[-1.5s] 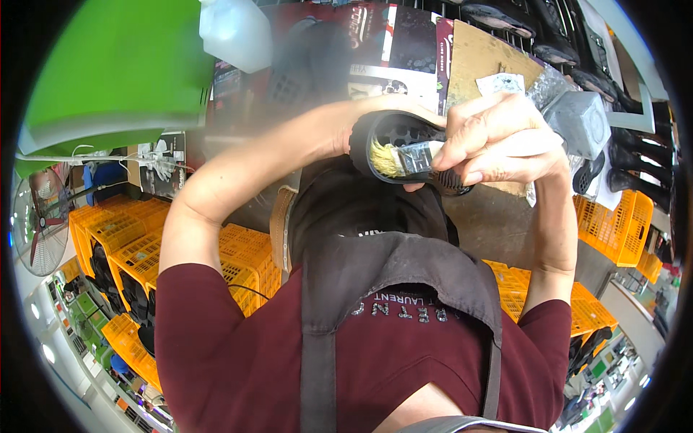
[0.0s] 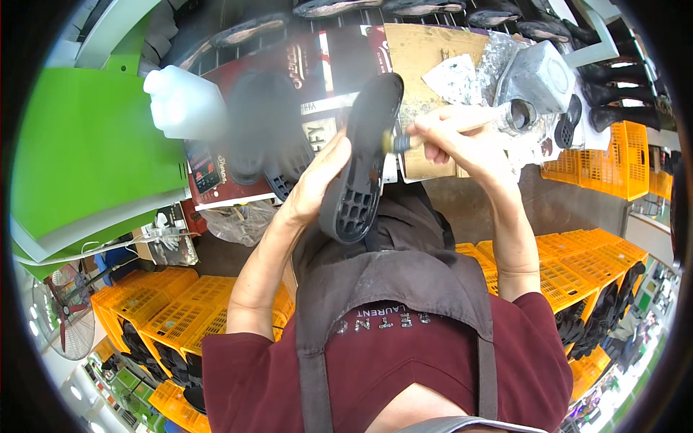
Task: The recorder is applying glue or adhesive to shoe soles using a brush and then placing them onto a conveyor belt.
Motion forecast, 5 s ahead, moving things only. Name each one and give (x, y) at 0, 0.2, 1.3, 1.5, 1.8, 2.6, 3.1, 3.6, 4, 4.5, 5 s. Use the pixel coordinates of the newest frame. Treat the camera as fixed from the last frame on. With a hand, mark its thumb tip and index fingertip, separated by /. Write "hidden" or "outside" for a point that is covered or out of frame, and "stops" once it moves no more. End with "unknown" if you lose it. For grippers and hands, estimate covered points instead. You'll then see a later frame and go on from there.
glue brush with pale handle: (439, 130) (449, 125) (393, 198) (415, 158) (424, 138) (563, 159) (516, 140) (417, 150) (328, 150) (356, 119) (365, 121)
black shoe sole: (286, 141) (286, 141) (286, 141) (286, 141) (286, 141) (286, 141) (286, 141) (286, 141) (277, 128) (305, 106) (312, 94)
black shoe sole: hidden hidden hidden hidden hidden hidden hidden (247, 154) (249, 137) (265, 124) (291, 127)
left hand: (344, 140)/(371, 128) (326, 130)/(370, 138) (326, 126)/(366, 125) (331, 125)/(379, 142) (334, 122)/(378, 134) unknown
right hand: (421, 126)/(417, 133) (433, 129)/(422, 129) (395, 219)/(381, 200) (411, 175)/(393, 161) (415, 152)/(409, 141) (571, 166)/(561, 151) (514, 140)/(505, 125) (409, 152)/(397, 136) (307, 172)/(320, 146) (336, 126)/(349, 119) (341, 132)/(358, 118)

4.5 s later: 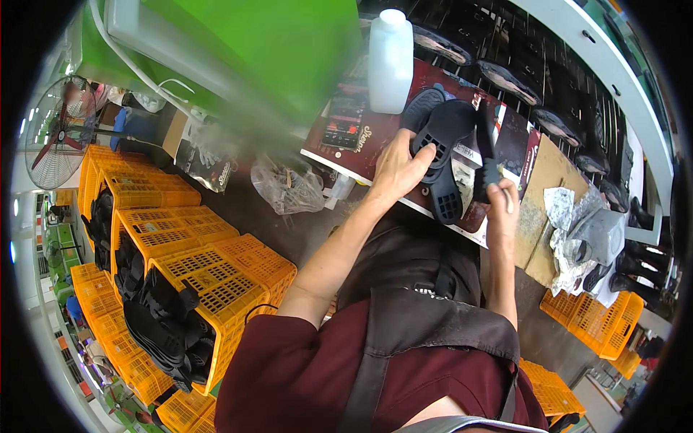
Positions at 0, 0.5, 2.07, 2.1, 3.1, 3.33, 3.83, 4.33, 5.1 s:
glue brush with pale handle: (505, 189) (506, 194) (495, 199) (495, 199) (488, 194) (490, 190) stops
black shoe sole: (485, 154) (491, 148) (492, 150) (494, 150) (498, 151) stops
black shoe sole: (442, 139) (459, 158) stops
left hand: (430, 146)/(415, 138) (452, 184)/(435, 166) (368, 149)/(343, 123) (369, 148)/(342, 122) (408, 94)/(350, 59) (402, 84)/(362, 59) (399, 88)/(354, 59) (449, 170)/(450, 140) (449, 175)/(452, 160)
right hand: (490, 184)/(497, 184) (484, 189)/(501, 188) (473, 195)/(492, 186) (473, 195)/(491, 187) (458, 195)/(480, 190) stops

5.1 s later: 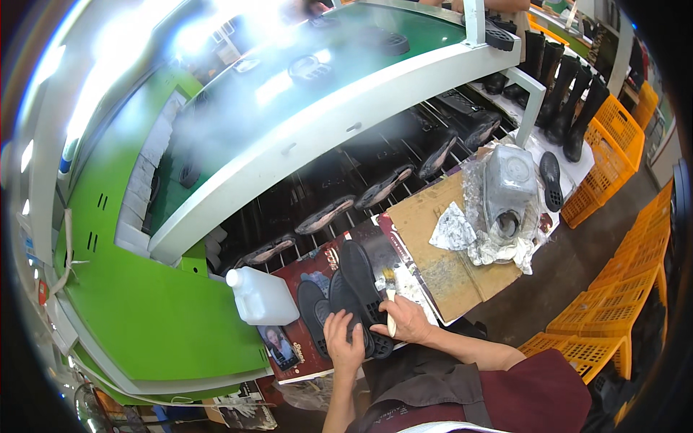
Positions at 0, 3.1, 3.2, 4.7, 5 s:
glue brush with pale handle: (391, 301) (399, 300) (399, 300) (416, 305) (413, 308)
black shoe sole: (360, 281) (364, 283) (365, 283) (353, 296) (351, 297)
right hand: (375, 329)/(384, 309) (385, 316)/(389, 300) (386, 315)/(390, 299) (404, 315)/(404, 306) (400, 317)/(400, 307)

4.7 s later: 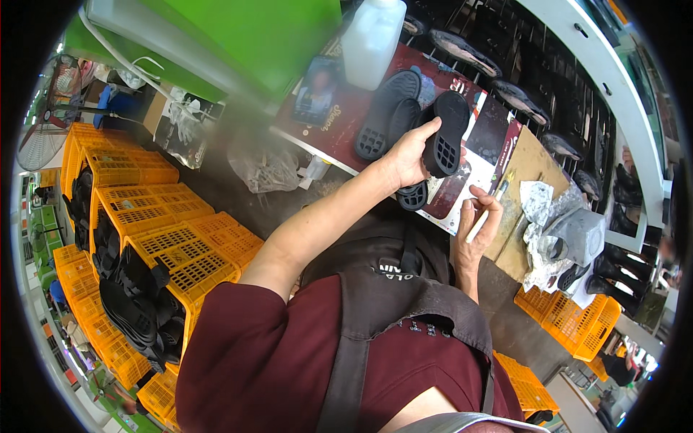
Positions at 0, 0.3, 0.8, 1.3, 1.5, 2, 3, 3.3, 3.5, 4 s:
glue brush with pale handle: (488, 208) (484, 206) (477, 215) (471, 214) (476, 218) (489, 220) (475, 195) (475, 195) (475, 193) hidden
black shoe sole: (446, 134) (445, 133) (443, 132) (429, 126) stops
right hand: (468, 201)/(479, 196) (465, 199)/(476, 192) (464, 204)/(473, 200) (450, 213)/(462, 206) (452, 217)/(464, 213) (470, 215)/(483, 209) (456, 193)/(465, 186) stops

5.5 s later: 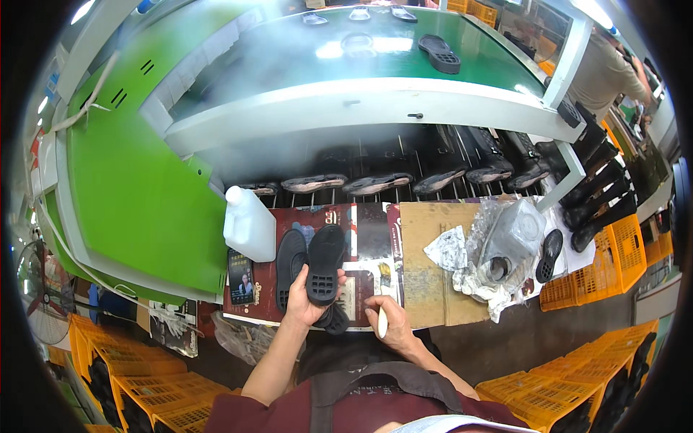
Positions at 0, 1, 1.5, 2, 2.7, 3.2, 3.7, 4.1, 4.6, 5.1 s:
glue brush with pale handle: (383, 302) (379, 300) (408, 271) (519, 307) (562, 317) (538, 269) (515, 267) (522, 284) (522, 298) (434, 288)
black shoe sole: (325, 264) (326, 263) (322, 265) hidden hidden (307, 256) (363, 266) (386, 260) (392, 249) (402, 272)
left hand: (303, 264)/(334, 266) (304, 264)/(334, 263) (300, 264)/(328, 264) (347, 272)/(366, 268) (302, 258)/(324, 254) (321, 281)/(324, 244) (384, 286)/(377, 246) (404, 281)/(398, 242) (422, 268)/(408, 227) (435, 290)/(425, 247)
right hand: (368, 311)/(371, 302) (364, 312)/(366, 302) (402, 272)/(392, 265) (547, 325)/(476, 302) (581, 318)/(538, 314) (536, 260)/(529, 264) (505, 261)/(508, 266) (513, 276)/(510, 280) (526, 291)/(520, 293) (436, 283)/(430, 279)

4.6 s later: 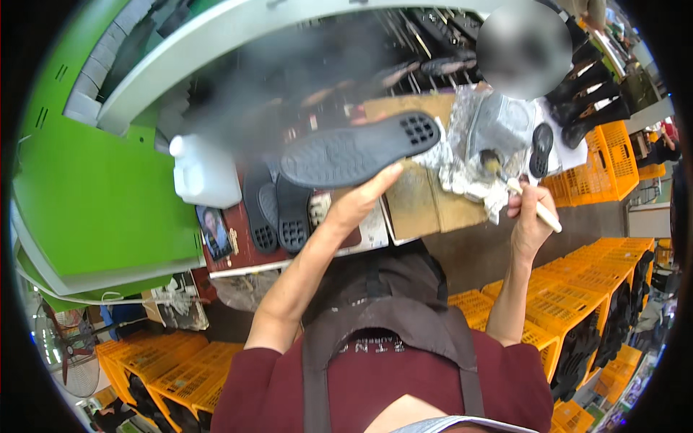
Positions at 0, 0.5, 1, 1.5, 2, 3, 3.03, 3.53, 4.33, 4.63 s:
glue brush with pale handle: (522, 195) (418, 189) (411, 183) (410, 161) (380, 197) (377, 219) (378, 217) (416, 187) (411, 150) (403, 151)
black shoe sole: (360, 152) (377, 177) (386, 195) (361, 212) (341, 194) (355, 226) (354, 227) (332, 216) (341, 204) (335, 190)
left hand: (399, 168)/(373, 123) (421, 192)/(398, 143) (409, 239)/(410, 216) (338, 216)/(375, 201) (308, 174)/(355, 182) (361, 193)/(381, 208) (362, 200)/(380, 215) (332, 181)/(358, 202) (324, 189)/(351, 172) (299, 169)/(354, 178)
right hand: (525, 187)/(519, 189) (419, 183)/(411, 179) (402, 179)/(399, 176) (400, 157)/(394, 159) (370, 199)/(365, 197) (391, 236)/(378, 214) (391, 235)/(378, 213) (424, 207)/(407, 200) (395, 153)/(397, 157) (396, 167)/(384, 157)

